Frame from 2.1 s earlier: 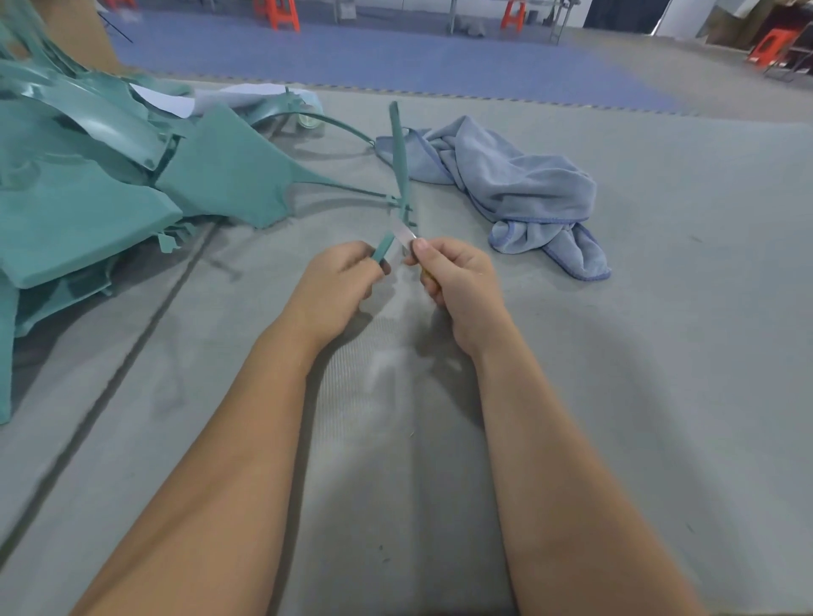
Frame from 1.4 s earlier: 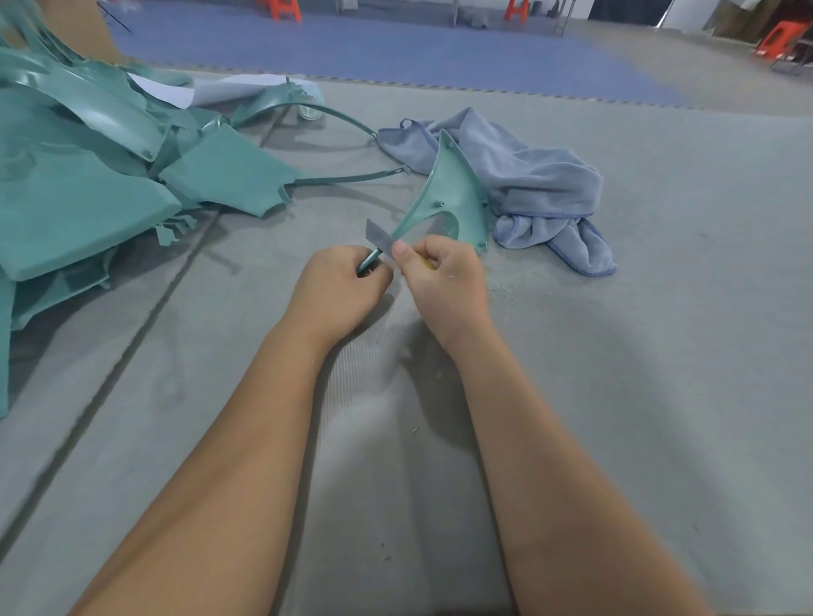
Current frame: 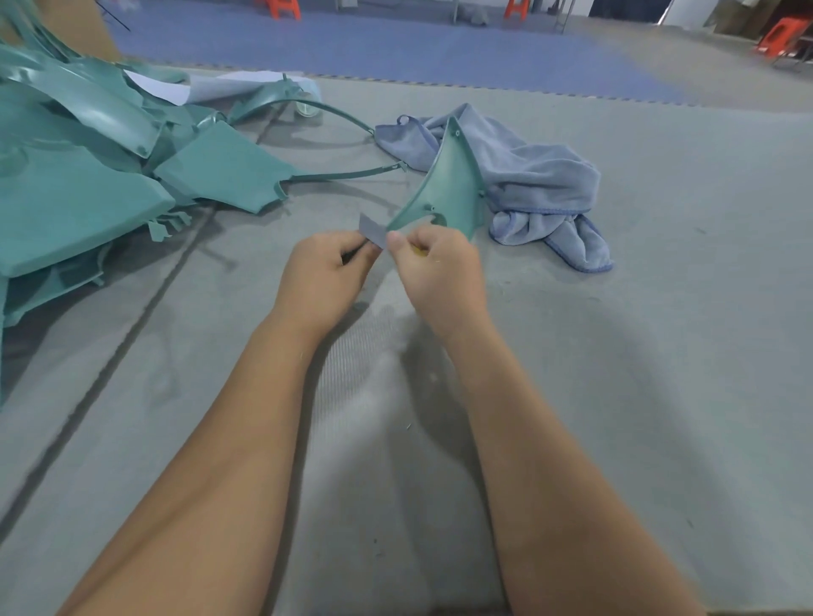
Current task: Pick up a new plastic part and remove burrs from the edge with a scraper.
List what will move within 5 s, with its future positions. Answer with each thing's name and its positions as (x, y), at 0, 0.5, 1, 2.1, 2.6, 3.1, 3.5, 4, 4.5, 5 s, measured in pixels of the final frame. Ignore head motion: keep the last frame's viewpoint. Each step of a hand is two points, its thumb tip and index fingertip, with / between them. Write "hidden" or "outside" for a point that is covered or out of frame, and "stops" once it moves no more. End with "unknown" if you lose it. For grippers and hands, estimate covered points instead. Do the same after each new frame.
teal plastic panel with thin curved arm: (452, 184) (455, 182) (443, 175) (446, 188) (454, 183) (428, 175) (432, 187) (427, 177) (427, 196) (436, 207)
yellow-handled scraper knife: (389, 243) (472, 227) (398, 231) (398, 216) (430, 207) (405, 215) (405, 236) (409, 221) (509, 187) (480, 161)
left hand: (380, 238)/(377, 266) (379, 242)/(391, 230) (373, 240)/(383, 225) (365, 223)/(376, 224) (380, 228)/(382, 236) (366, 232)/(374, 220) (373, 238)/(382, 240) (368, 239)/(379, 236) (372, 239)/(373, 248) (375, 241)/(380, 248)
right hand: (394, 231)/(421, 271) (479, 219)/(491, 259) (402, 225)/(407, 263) (403, 207)/(416, 252) (438, 198)/(466, 239) (410, 210)/(418, 253) (411, 218)/(432, 258) (416, 206)/(431, 248) (513, 180)/(506, 216) (482, 164)/(456, 178)

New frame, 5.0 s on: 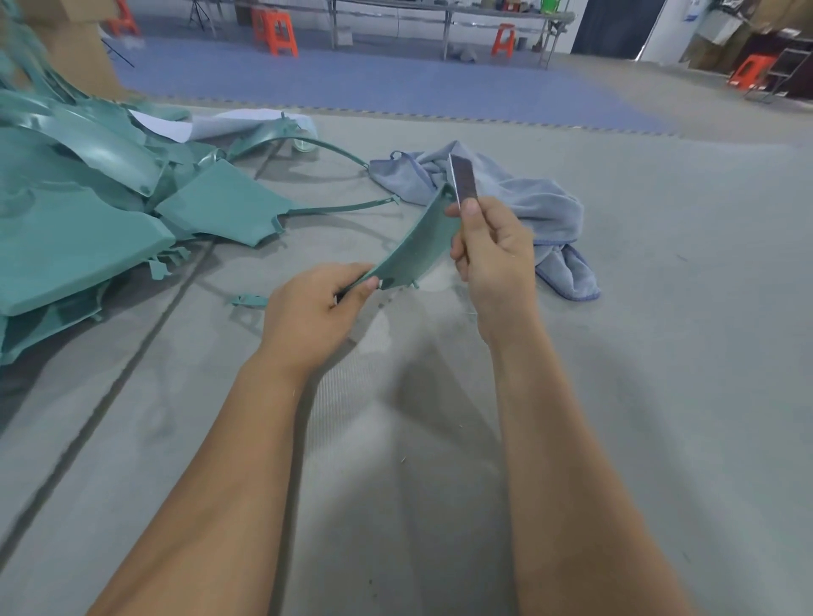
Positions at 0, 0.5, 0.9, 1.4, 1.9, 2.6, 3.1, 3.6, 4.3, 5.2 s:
yellow-handled scraper knife: (467, 199) (447, 209) (441, 209) (447, 206) (448, 202) (454, 202) (461, 212) (457, 221) (424, 249) (433, 235)
left hand: (369, 275)/(374, 280) (365, 271)/(369, 284) (368, 271)/(370, 298) (364, 274)/(368, 293) (364, 274)/(371, 272) (363, 274)/(365, 290) (365, 275)/(373, 276) (365, 272)/(372, 273) (362, 270)/(368, 274) (346, 277)/(355, 257)
right hand: (469, 203)/(445, 216) (447, 207)/(438, 237) (443, 204)/(436, 236) (453, 203)/(444, 236) (454, 202)/(436, 218) (460, 204)/(458, 240) (468, 219)/(460, 239) (462, 222)/(456, 241) (430, 248)/(436, 275) (440, 237)/(431, 257)

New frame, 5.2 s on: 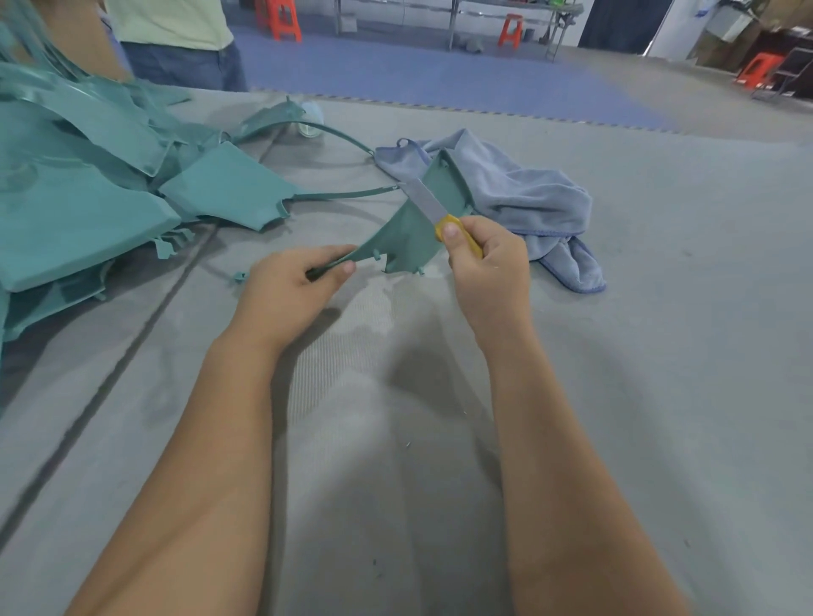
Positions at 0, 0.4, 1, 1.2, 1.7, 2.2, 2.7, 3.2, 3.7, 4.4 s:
teal plastic panel with thin curved arm: (424, 221) (429, 212) (430, 206) (428, 206) (430, 208) (434, 206) (432, 206) (434, 209) (432, 215) (463, 201)
yellow-handled scraper knife: (442, 222) (429, 232) (425, 225) (435, 214) (365, 256) (403, 242) (377, 264) (382, 266) (491, 222) hidden
left hand: (353, 263)/(362, 243) (350, 260)/(361, 234) (351, 252)/(359, 242) (358, 251)/(359, 238) (348, 252)/(343, 272) (349, 261)/(328, 292) (347, 260)/(332, 284) (349, 262)/(334, 291) (354, 264)/(319, 298) (425, 286)/(443, 240)
right hand: (449, 225)/(440, 245) (435, 234)/(428, 258) (428, 227)/(419, 249) (440, 218)/(421, 232) (376, 256)/(369, 269) (414, 242)/(400, 258) (392, 260)/(377, 275) (396, 260)/(383, 277) (498, 230)/(484, 235) (450, 222)/(454, 233)

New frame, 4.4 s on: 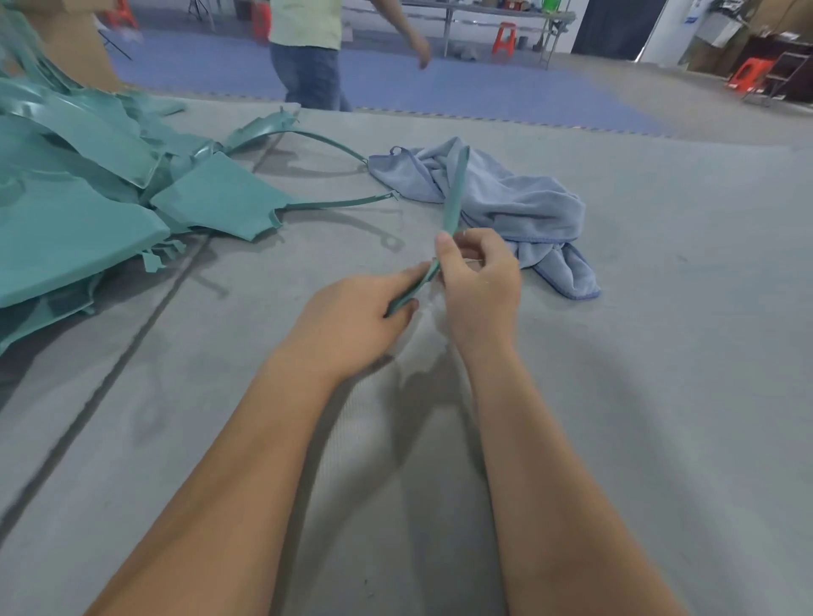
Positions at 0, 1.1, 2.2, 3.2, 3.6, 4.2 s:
teal plastic panel with thin curved arm: (453, 210) (352, 239) (420, 231) (346, 239) (356, 247) (350, 229)
yellow-handled scraper knife: hidden hidden hidden (460, 292) (451, 251) (442, 246)
left hand: (417, 296)/(434, 248) (317, 246)/(312, 230) (392, 268)/(377, 241) (345, 259)/(336, 240) (342, 277)/(351, 259) (332, 254)/(337, 234)
right hand: (441, 231)/(445, 242) (426, 253)/(424, 257) (432, 243)/(427, 228) (462, 282)/(476, 310) (450, 259)/(455, 268) (439, 253)/(435, 259)

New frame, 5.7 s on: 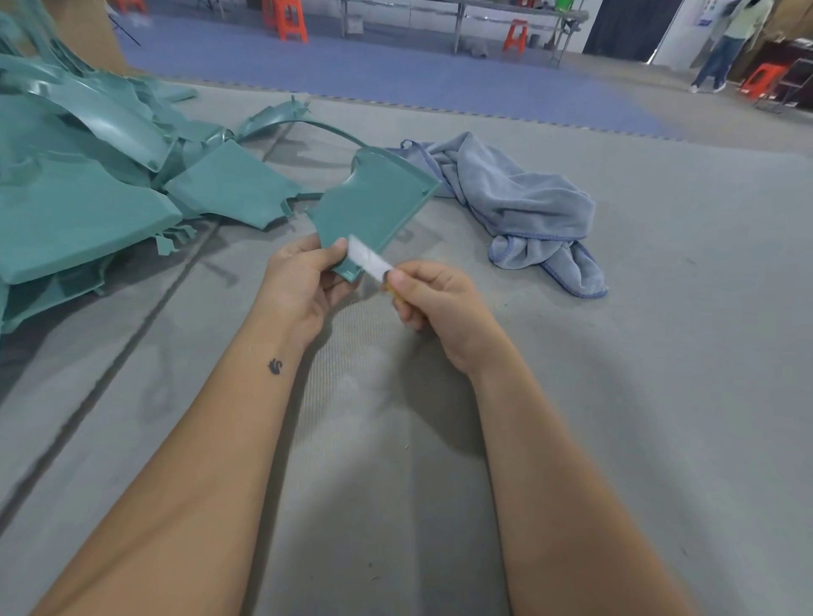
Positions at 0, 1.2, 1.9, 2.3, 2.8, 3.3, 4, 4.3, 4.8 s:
teal plastic panel with thin curved arm: (371, 207) (384, 227) (372, 213) (375, 220) (374, 224) (372, 226) (371, 227) (371, 227) (360, 202)
yellow-handled scraper knife: (387, 274) (462, 242) (472, 234) (449, 244) (437, 248) (443, 246) (418, 261) (416, 264) (433, 255)
left hand: (346, 249)/(353, 233) (355, 257)/(363, 236) (341, 247)/(349, 224) (344, 251)/(354, 231) (341, 252)/(351, 233) (339, 253)/(350, 237) (338, 254)/(347, 233) (340, 253)/(351, 235) (342, 250)/(336, 228)
right hand: (390, 274)/(386, 289) (459, 247)/(450, 256) (472, 236)/(465, 243) (453, 239)/(450, 248) (438, 249)/(434, 256) (444, 245)/(440, 254) (420, 261)/(415, 267) (414, 266)/(408, 275) (434, 254)/(432, 267)

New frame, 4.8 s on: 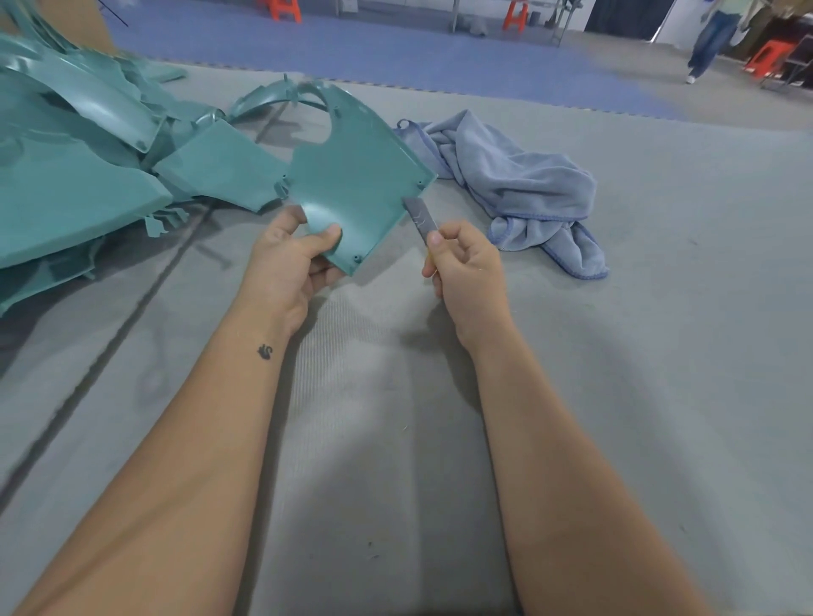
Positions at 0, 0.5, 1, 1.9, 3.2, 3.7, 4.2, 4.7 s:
teal plastic panel with thin curved arm: (356, 182) (363, 186) (368, 195) (342, 183) (345, 180) (370, 196) (376, 207) (377, 207)
yellow-handled scraper knife: (431, 235) (417, 235) (392, 263) (410, 250) (402, 250) (390, 252) (421, 232) (420, 233)
left hand: (337, 231)/(331, 208) (347, 231)/(346, 209) (347, 239)/(349, 221) (332, 233)/(329, 202) (336, 226)/(338, 208) (348, 242)/(355, 225) (354, 247)/(358, 231) (354, 246)/(360, 231)
right hand: (432, 234)/(429, 248) (416, 237)/(415, 245) (392, 258)/(390, 269) (410, 251)/(410, 262) (403, 252)/(403, 260) (390, 252)/(388, 260) (419, 235)/(417, 244) (418, 236)/(411, 241)

